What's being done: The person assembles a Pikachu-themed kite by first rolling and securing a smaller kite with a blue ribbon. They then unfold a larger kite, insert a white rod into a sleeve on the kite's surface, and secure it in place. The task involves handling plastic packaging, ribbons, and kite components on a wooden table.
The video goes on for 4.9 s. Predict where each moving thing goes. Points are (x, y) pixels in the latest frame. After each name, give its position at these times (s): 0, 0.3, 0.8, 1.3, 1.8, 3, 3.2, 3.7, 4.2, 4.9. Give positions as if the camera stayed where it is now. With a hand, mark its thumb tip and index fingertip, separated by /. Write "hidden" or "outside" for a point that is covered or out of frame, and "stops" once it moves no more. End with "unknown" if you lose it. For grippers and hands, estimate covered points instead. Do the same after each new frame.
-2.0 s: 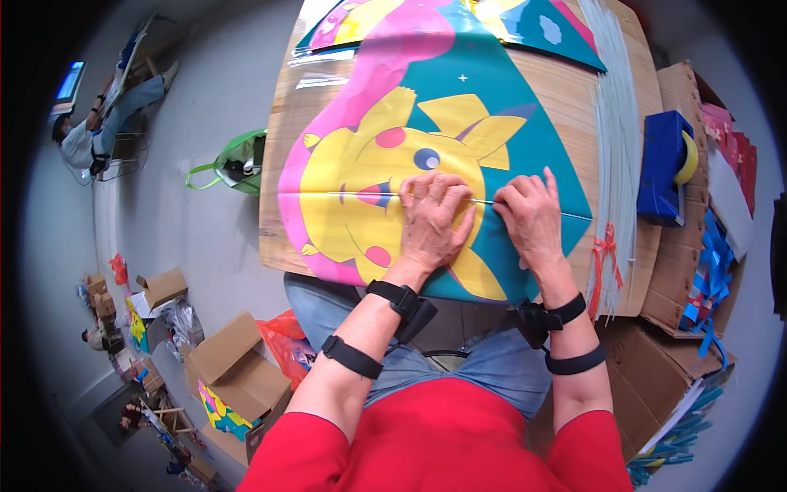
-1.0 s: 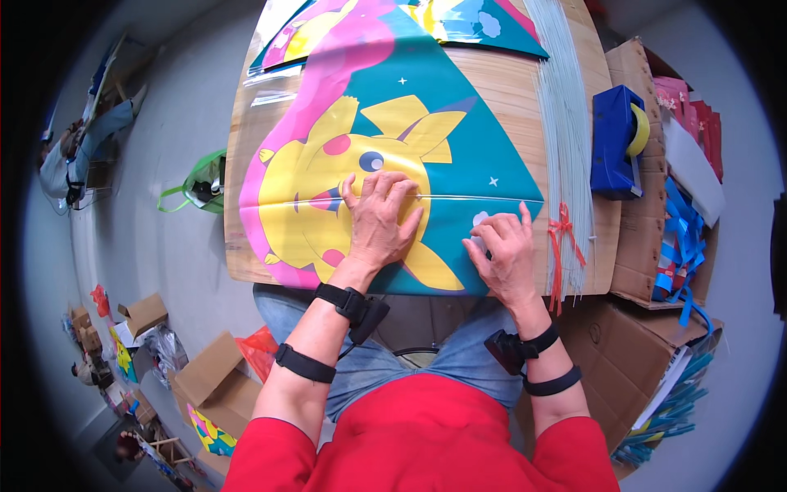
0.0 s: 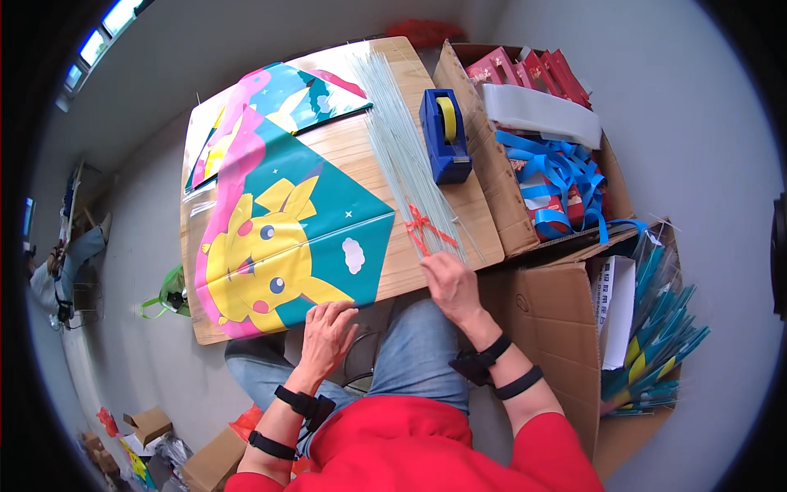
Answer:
thin white kite rod: (299, 246) (299, 246) (299, 246) (299, 261) (301, 260) (305, 265) (303, 267) (304, 267) (301, 255) (301, 256)
left hand: (352, 329)/(354, 314) (338, 273)/(335, 258) (346, 270)/(344, 244) (242, 300)/(207, 292) (254, 298)/(214, 288) (248, 302)/(210, 289) stops
right hand: (424, 267)/(426, 263) (372, 263)/(368, 251) (374, 275)/(367, 257) (383, 264)/(373, 251) (387, 262)/(377, 251) (380, 268)/(372, 255) (378, 270)/(369, 255) (377, 262)/(373, 244) (396, 245)/(393, 222) (396, 245)/(393, 220)

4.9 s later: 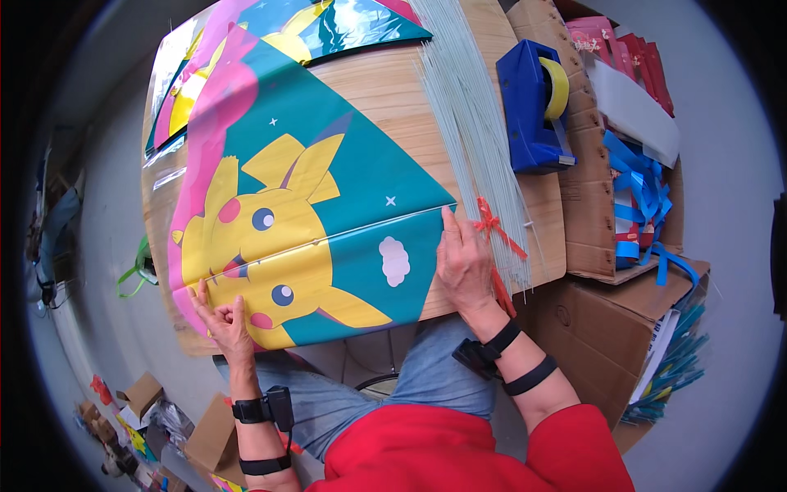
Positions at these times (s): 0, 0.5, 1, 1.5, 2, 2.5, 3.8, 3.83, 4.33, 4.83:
thin white kite rod: (315, 241) (314, 241) (314, 243) (315, 242) (313, 242) (316, 240) (315, 241) (315, 241) (315, 240) (295, 248)
left hand: (236, 297)/(190, 285) (243, 298)/(192, 285) (246, 297)/(194, 285) (247, 296)/(193, 285) (238, 300)/(189, 292) (239, 299)/(189, 288) (248, 297)/(193, 287) (248, 297)/(193, 286) (250, 294)/(194, 279) (255, 290)/(196, 274)
right hand: (448, 237)/(451, 206) (454, 235)/(453, 206) (455, 234)/(455, 206) (456, 234)/(454, 207) (456, 232)/(459, 205) (463, 228)/(464, 204) (473, 224)/(471, 200) (473, 223)/(472, 200) (476, 223)/(471, 199) (314, 292)/(262, 264)

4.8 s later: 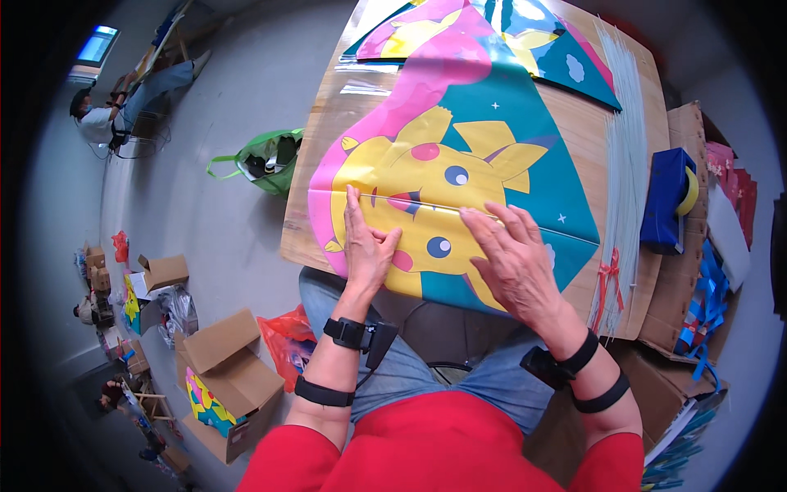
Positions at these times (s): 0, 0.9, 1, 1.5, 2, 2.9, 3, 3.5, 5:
left hand: (398, 232)/(347, 187) (401, 234)/(341, 191) (401, 234)/(341, 190) (397, 233)/(339, 187) (376, 230)/(324, 188) (377, 231)/(325, 189) (380, 232)/(327, 192) (392, 235)/(336, 194) (393, 235)/(339, 192)
right hand: (481, 257)/(465, 210) (404, 193)/(383, 149) (403, 183)/(385, 140) (565, 268)/(564, 250) (584, 272)/(591, 255) (579, 268)/(589, 246) (579, 268)/(590, 247) (586, 270)/(595, 247) (532, 231)/(538, 225)

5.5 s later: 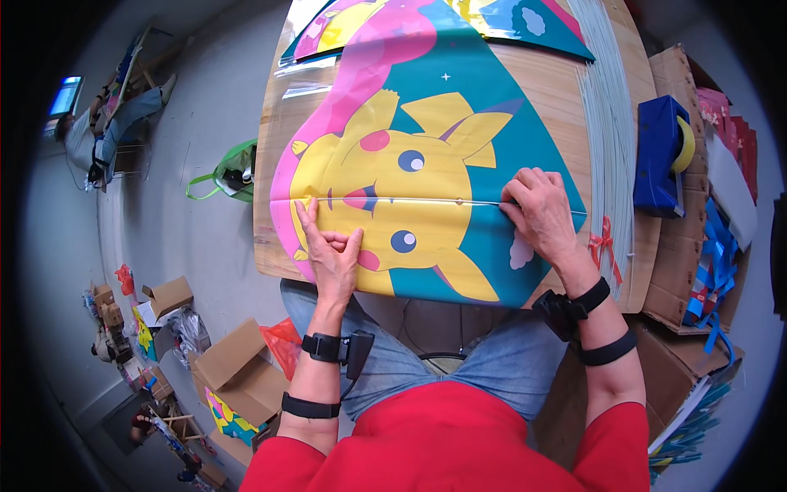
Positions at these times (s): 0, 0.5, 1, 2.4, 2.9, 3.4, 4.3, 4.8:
thin white kite rod: (448, 200) (448, 201) (449, 202) (451, 201) (590, 187) (634, 174) (623, 188) (634, 210)
left hand: (358, 232)/(297, 200) (355, 232)/(295, 200) (354, 232)/(296, 200) (341, 230)/(287, 202) (383, 241)/(352, 194) (520, 349)/(536, 326) (502, 357)/(514, 336) (560, 328)/(559, 309)
right hand: (506, 206)/(511, 200) (504, 203)/(509, 201) (506, 203)/(509, 201) (499, 205)/(508, 196) (594, 273)/(597, 260) (628, 253)/(625, 250) (611, 270)/(614, 268) (604, 297)/(600, 290)

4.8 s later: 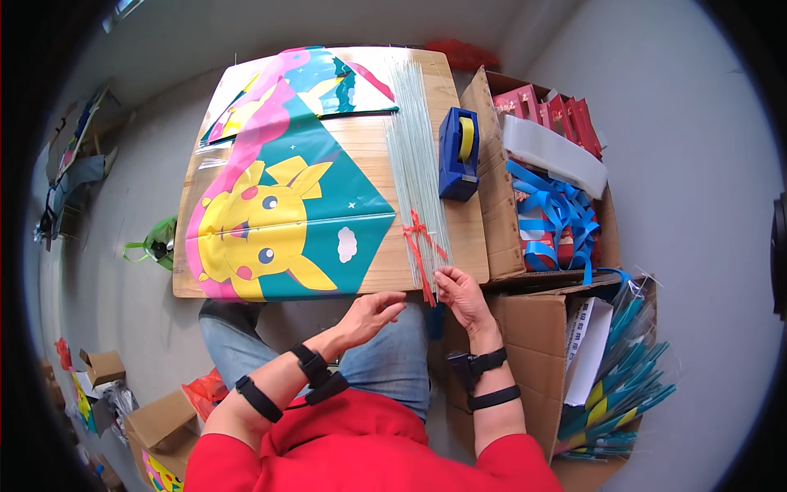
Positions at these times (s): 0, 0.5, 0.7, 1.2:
thin white kite rod: (437, 197) (446, 203) (452, 204) (446, 199)
left hand: (402, 306)/(404, 298) (426, 271)/(430, 271) (422, 270)/(427, 270) (434, 279)/(435, 278)
right hand: (438, 274)/(433, 271) (440, 284)/(435, 282) (440, 284)/(436, 283) (458, 264)/(460, 258)

